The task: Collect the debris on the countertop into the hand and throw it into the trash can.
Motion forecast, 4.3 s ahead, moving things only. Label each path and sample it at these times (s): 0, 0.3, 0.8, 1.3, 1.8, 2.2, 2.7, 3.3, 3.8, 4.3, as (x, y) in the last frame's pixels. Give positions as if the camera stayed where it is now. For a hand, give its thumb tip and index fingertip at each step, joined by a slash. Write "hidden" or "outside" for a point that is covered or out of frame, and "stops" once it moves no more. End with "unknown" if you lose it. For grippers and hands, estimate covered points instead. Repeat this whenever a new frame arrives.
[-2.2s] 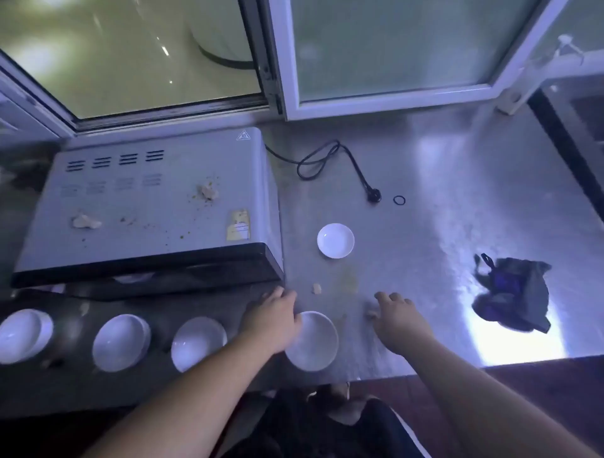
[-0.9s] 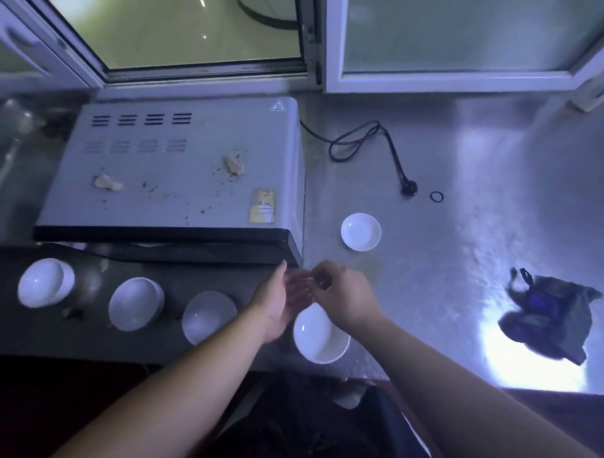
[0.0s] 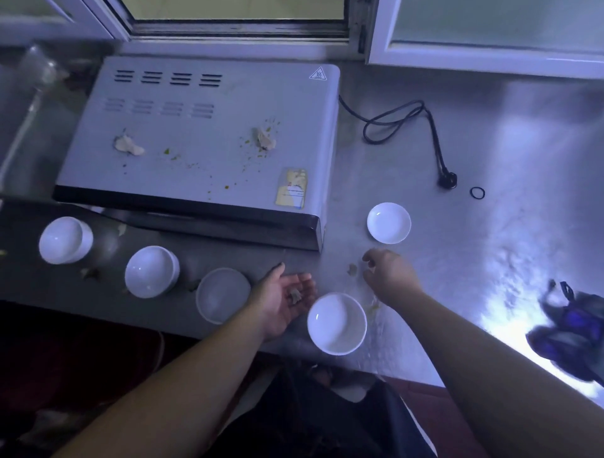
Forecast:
clump of pale food scraps: (295, 296) (287, 307) (281, 311) (289, 306) (272, 305) (231, 290) (212, 294) (217, 299) (226, 297) (229, 297)
left hand: (287, 266)/(312, 282) (280, 276)/(299, 289) (273, 280)/(297, 295) (278, 275)/(303, 288) (261, 277)/(292, 290) (212, 266)/(237, 281) (195, 267)/(213, 286) (201, 271)/(219, 288) (207, 271)/(226, 288) (208, 270)/(231, 285)
right hand: (371, 270)/(366, 260) (355, 269)/(358, 269) (356, 268)/(357, 269) (300, 290)/(305, 286) (281, 300)/(263, 293) (298, 273)/(290, 267) (287, 291)/(289, 279) (284, 280)/(284, 280) (223, 279)/(224, 278) (220, 290)/(211, 281)

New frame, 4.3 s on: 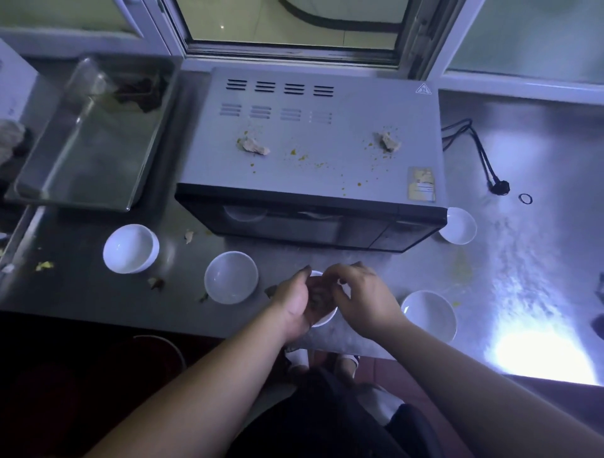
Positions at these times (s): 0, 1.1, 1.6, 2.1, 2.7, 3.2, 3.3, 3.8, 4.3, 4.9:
clump of pale food scraps: (319, 298) (294, 319) (287, 311) (280, 303) (282, 316) (231, 326) (221, 321) (168, 300) (157, 314) (164, 313)
left hand: (311, 269)/(334, 283) (288, 292)/(309, 307) (281, 284)/(303, 300) (277, 276)/(297, 291) (268, 292)/(293, 302) (220, 300)/(243, 309) (212, 295)/(231, 305) (170, 275)/(180, 289) (164, 291)/(171, 306) (171, 290)/(177, 306)
right hand: (336, 286)/(325, 278) (358, 321)/(355, 319) (335, 301)/(331, 298) (288, 301)/(294, 299) (314, 301)/(302, 298) (311, 303)/(302, 294) (302, 298)/(294, 292) (264, 300)/(265, 303) (261, 307)/(263, 292) (265, 314)/(265, 310)

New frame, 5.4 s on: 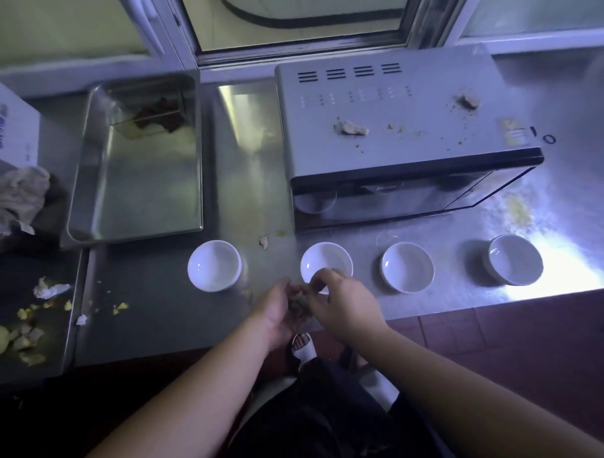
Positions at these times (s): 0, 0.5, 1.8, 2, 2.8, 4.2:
clump of pale food scraps: (298, 302) hidden (219, 321) (210, 309) (204, 320) (217, 306)
left hand: (288, 282)/(302, 291) (277, 280)/(292, 288) (215, 297)/(228, 305) (209, 287)/(220, 295) (209, 298)/(217, 309) (213, 286)/(225, 292)
right hand: (311, 288)/(315, 287) (286, 297)/(288, 289) (303, 307)/(300, 302) (301, 300)/(298, 296) (296, 305)/(292, 296) (241, 292)/(246, 295)

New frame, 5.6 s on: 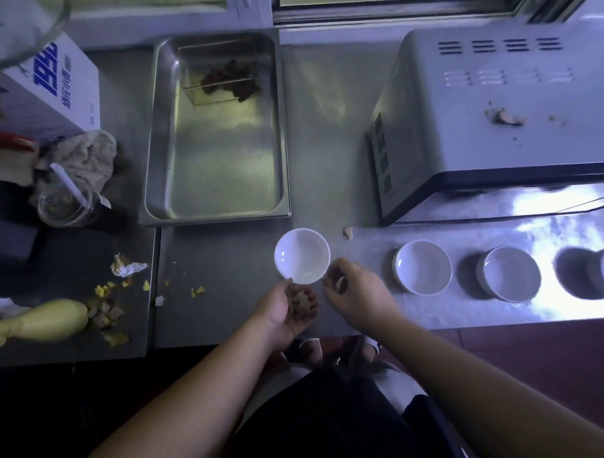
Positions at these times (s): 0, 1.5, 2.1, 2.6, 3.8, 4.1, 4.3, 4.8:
clump of pale food scraps: (302, 302) (299, 287) (300, 295) (314, 288) (316, 261) (348, 248) (390, 248) (487, 237)
left hand: (297, 280)/(311, 291) (295, 267)/(310, 273) (298, 275)/(312, 282) (311, 267)/(327, 274) (318, 241)/(327, 245) (344, 223)/(361, 229) (387, 221)/(407, 228) (483, 209)/(508, 217)
right hand: (326, 285)/(331, 280) (353, 229)/(357, 231) (349, 229)/(349, 232) (347, 247)/(345, 241) (358, 261)/(352, 252) (419, 238)/(411, 229) (484, 221)/(476, 212) outside

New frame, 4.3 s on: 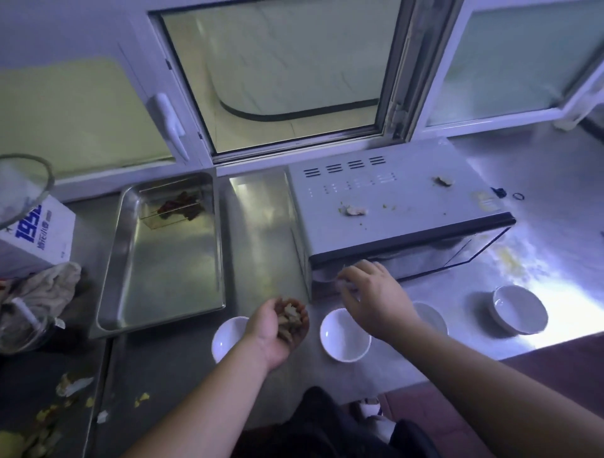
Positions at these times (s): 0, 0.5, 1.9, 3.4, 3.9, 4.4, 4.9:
clump of pale food scraps: (288, 321) (355, 299) (397, 280) (347, 297) (352, 292) hidden hidden
chunky pale meat scrap: (444, 181) (444, 181) (410, 240) hidden hidden hidden hidden
long pale bone scrap: (355, 211) (355, 211) (355, 211) (352, 210) (352, 215) (358, 287) (360, 310)
left hand: (285, 299)/(296, 302) (349, 277)/(363, 281) (390, 256)/(405, 258) (339, 278)/(356, 277) (342, 272)/(358, 271) (355, 281)/(370, 280) (358, 300)/(376, 295)
right hand: (345, 287)/(342, 281) (442, 199)/(437, 192) (415, 239)/(420, 243) (352, 209)/(354, 210) (362, 215)/(357, 214) (375, 289)/(359, 291) (382, 307)/(367, 307)

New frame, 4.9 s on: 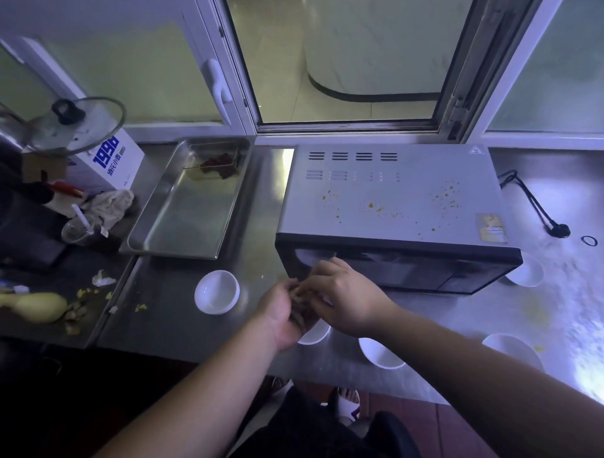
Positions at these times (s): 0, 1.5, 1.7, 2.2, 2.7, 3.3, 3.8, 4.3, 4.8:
left hand: (303, 286)/(315, 286) outside outside outside outside (180, 452)/(176, 451) (177, 446)/(185, 446) outside outside
right hand: (313, 297)/(302, 293) outside outside/(100, 453) (135, 433)/(153, 423) (184, 426)/(189, 426) (194, 422)/(195, 420) (200, 414)/(200, 414) (170, 431)/(173, 426) (109, 435)/(117, 423)

